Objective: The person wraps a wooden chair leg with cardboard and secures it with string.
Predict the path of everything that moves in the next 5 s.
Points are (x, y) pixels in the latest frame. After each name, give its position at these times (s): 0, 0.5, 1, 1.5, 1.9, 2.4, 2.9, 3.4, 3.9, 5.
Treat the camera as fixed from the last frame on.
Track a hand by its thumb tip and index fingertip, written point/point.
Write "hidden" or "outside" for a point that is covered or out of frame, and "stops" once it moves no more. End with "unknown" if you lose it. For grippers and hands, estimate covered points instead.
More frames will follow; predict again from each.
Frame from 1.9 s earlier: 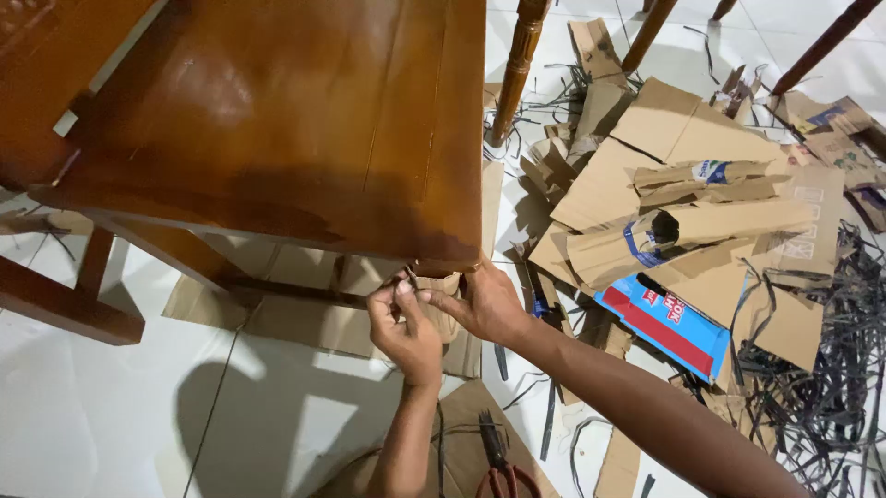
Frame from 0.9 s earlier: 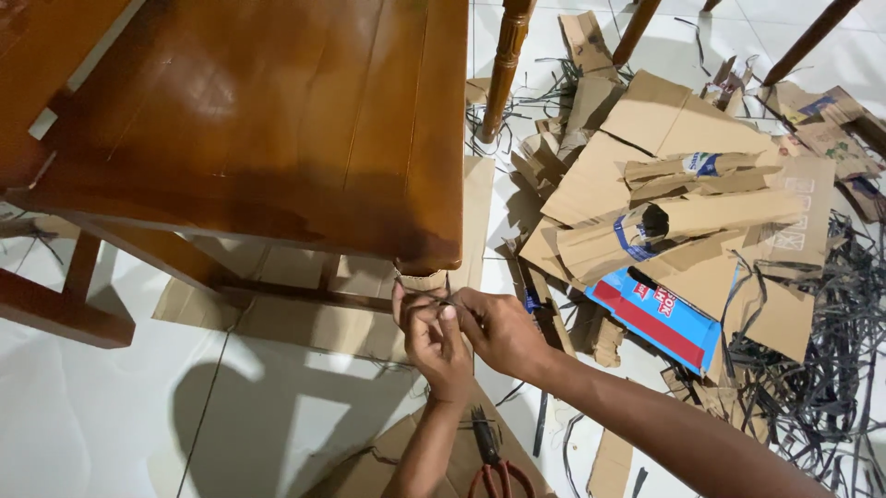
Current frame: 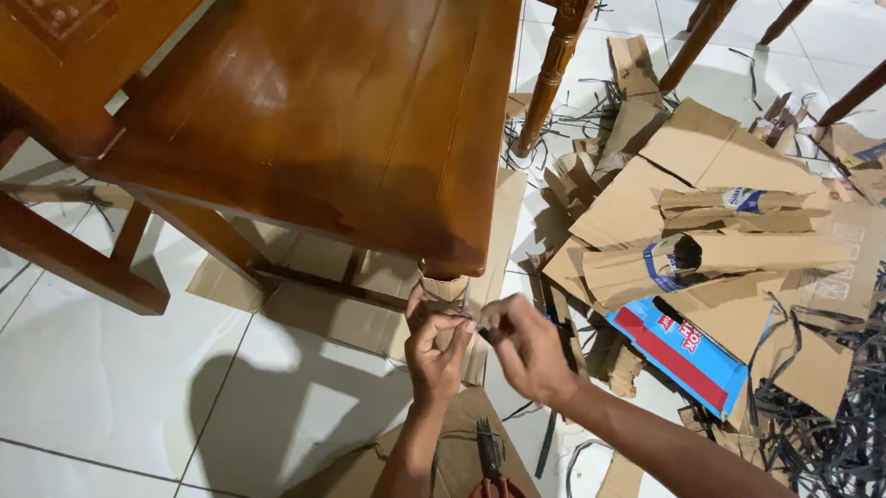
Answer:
black plastic string: (460, 311) (457, 306) (451, 304) (452, 305) (446, 305) (455, 300) (453, 301) (455, 306) (454, 297) (454, 294)
left hand: (473, 316)/(466, 323) (467, 327)/(460, 330) (445, 311)/(436, 306) (443, 310)/(433, 309) (427, 305)/(427, 307) (447, 295)/(440, 308) (444, 300)/(443, 308) (457, 316)/(447, 312) (444, 312)/(442, 323) (451, 318)/(457, 316)
right hand: (500, 328)/(490, 326) (454, 303)/(458, 311) (464, 310)/(464, 312) (459, 317)/(462, 325) (459, 308)/(458, 314) (465, 309)/(465, 311) (463, 304)/(461, 305) (464, 305)/(463, 310) (479, 272)/(479, 269) (485, 278)/(468, 275)

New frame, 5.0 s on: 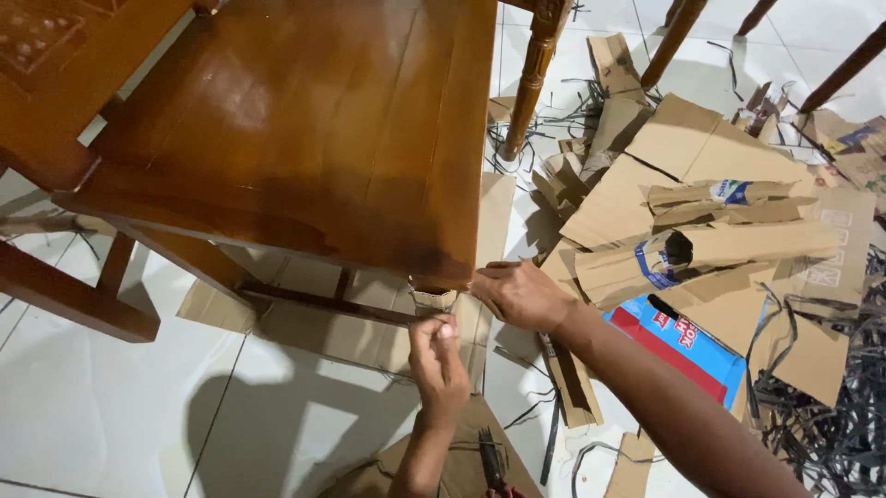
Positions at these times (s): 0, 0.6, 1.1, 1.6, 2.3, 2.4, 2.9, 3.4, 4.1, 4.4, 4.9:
black plastic string: (446, 306) (453, 302) (449, 300) (449, 301) (458, 311) (459, 312) (466, 319) (467, 317) (465, 301) (448, 303) (449, 305)
left hand: (444, 331)/(450, 328) (451, 327)/(457, 325) (473, 336)/(473, 328) (442, 346)/(443, 342) (464, 328)/(461, 326) (467, 328)/(466, 327) (438, 307)/(437, 310) (444, 304)/(434, 309) (445, 311)/(435, 308) (436, 306)/(441, 306) (437, 307)/(443, 302)
right hand: (476, 288)/(459, 285) (466, 285)/(462, 287) (463, 297)/(463, 300) (467, 293)/(466, 295) (448, 319)/(444, 317) (452, 317)/(446, 317) (451, 315)/(441, 313) (453, 317)/(440, 321) (456, 315)/(453, 316) (448, 322)/(446, 308) (447, 318)/(443, 312)

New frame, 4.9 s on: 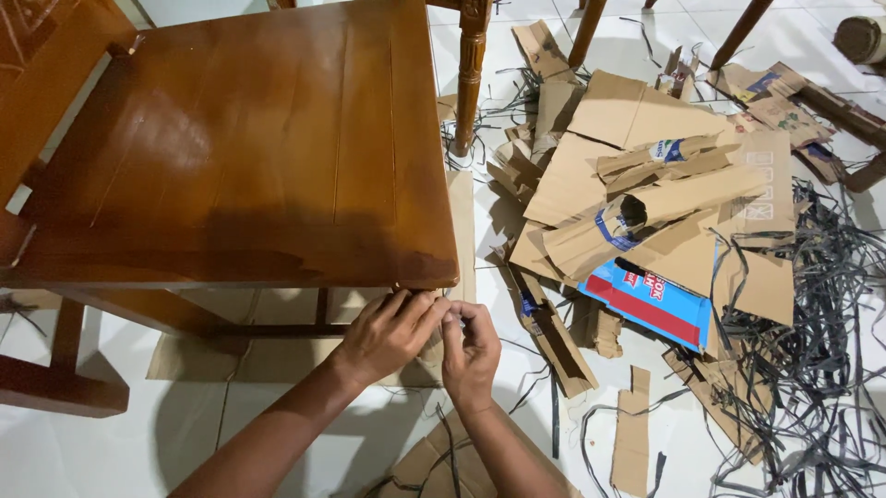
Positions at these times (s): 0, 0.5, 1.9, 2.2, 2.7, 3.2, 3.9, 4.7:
left hand: (439, 305)/(444, 299) (434, 315)/(439, 307) (429, 301)/(433, 305) (430, 302)/(432, 302) (433, 302)/(435, 303) (424, 324)/(394, 294) (452, 314)/(441, 288) (443, 325)/(420, 286)
right hand: (450, 314)/(444, 310) (451, 315)/(448, 309) (464, 337)/(460, 327) (445, 323)/(446, 341) (445, 342)/(441, 352) (451, 321)/(464, 290) (524, 323)/(521, 325) (453, 433)/(461, 438)

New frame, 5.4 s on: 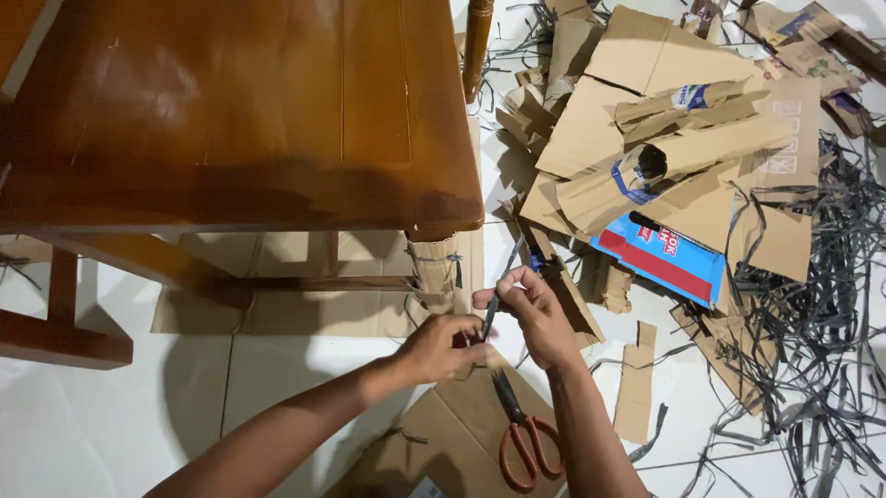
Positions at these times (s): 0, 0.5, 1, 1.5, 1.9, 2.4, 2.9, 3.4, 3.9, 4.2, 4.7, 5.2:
black plastic string: (493, 304) (464, 307) (415, 313) (405, 290) (398, 298) (400, 299) (418, 308) (421, 308) (434, 305) (440, 290) stops
left hand: (496, 350)/(487, 344) (476, 312)/(466, 317) (426, 291)/(405, 269) (409, 286)/(398, 253) (403, 280)/(389, 242) (404, 274)/(400, 275) (427, 287)/(421, 289) (428, 287)/(420, 294) (433, 286)/(434, 296) (439, 293)/(443, 300) (445, 290)/(448, 309) (440, 290)/(444, 308)
right hand: (495, 285)/(497, 286) (472, 300)/(464, 298) (527, 274)/(520, 257) (417, 287)/(434, 246) (421, 285)/(431, 254) (440, 285)/(458, 251) (472, 267)/(465, 257) (463, 259)/(464, 263) (460, 296)/(452, 293) (453, 291)/(452, 300) (457, 296)/(447, 303) (448, 309)/(444, 310)

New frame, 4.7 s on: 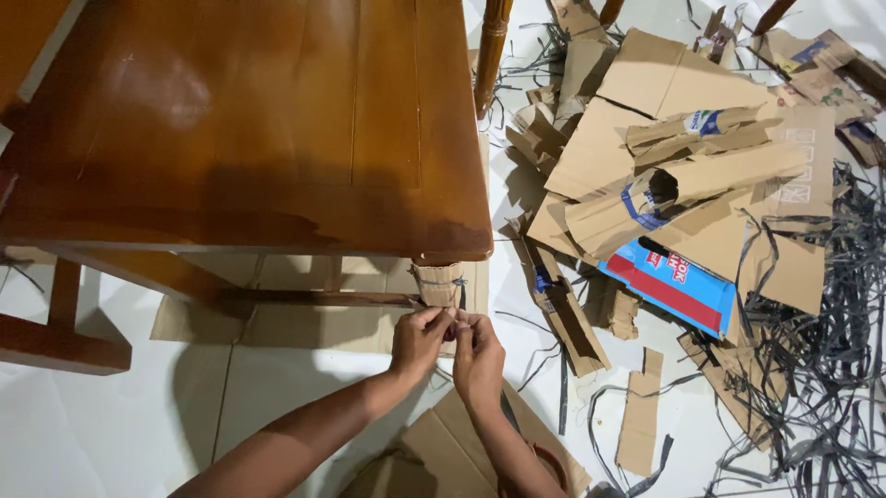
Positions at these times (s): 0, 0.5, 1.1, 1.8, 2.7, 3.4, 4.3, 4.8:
black plastic string: (453, 325) (449, 323) (450, 338) (437, 323) (434, 323) (446, 321) (453, 315) (453, 318)
left hand: (449, 312)/(452, 331) (445, 312)/(448, 331) (455, 318)/(461, 324) (437, 336)/(445, 331) (429, 327)/(434, 332) (445, 323)/(448, 338) (440, 331)/(445, 333) (449, 337)/(450, 344)
right hand: (462, 320)/(451, 326) (453, 332)/(448, 333) (450, 347)/(452, 358) (438, 322)/(446, 324) (440, 339)/(444, 330) (455, 342)/(451, 340) (478, 325)/(462, 320) (467, 329)/(456, 320)

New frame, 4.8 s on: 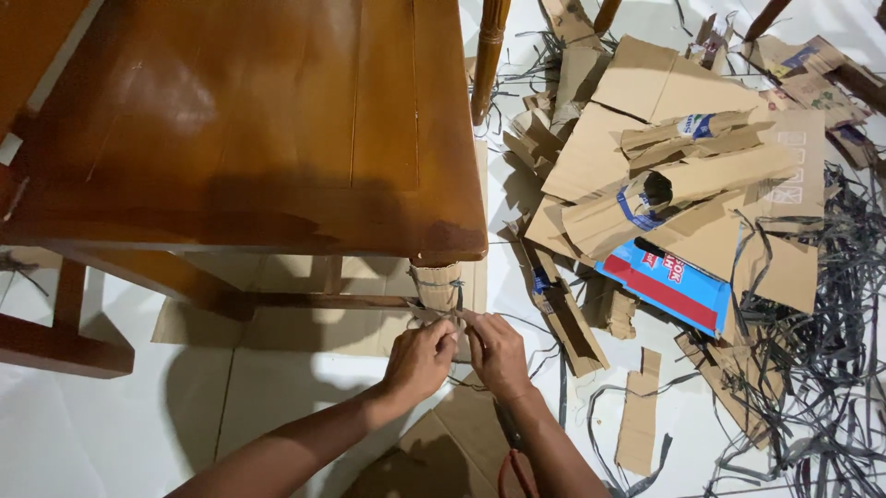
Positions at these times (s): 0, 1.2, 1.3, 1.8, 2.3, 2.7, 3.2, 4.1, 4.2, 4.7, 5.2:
left hand: (451, 336)/(452, 343) (443, 327)/(444, 324) (444, 328)/(443, 323) (449, 341)/(446, 323) (451, 332)/(452, 330) (433, 324)/(443, 325) (442, 329)/(453, 332) (424, 334)/(433, 323) (426, 334)/(435, 326) (445, 339)/(448, 334) (465, 326)/(465, 322)
right hand: (469, 327)/(458, 319) (456, 320)/(455, 320) (454, 326)/(450, 324) (463, 328)/(457, 327) (472, 315)/(468, 306) (473, 297)/(470, 283) (475, 292)/(470, 298) (475, 289)/(472, 290) (476, 297)/(475, 293) (464, 313)/(459, 311) (460, 317)/(458, 311)

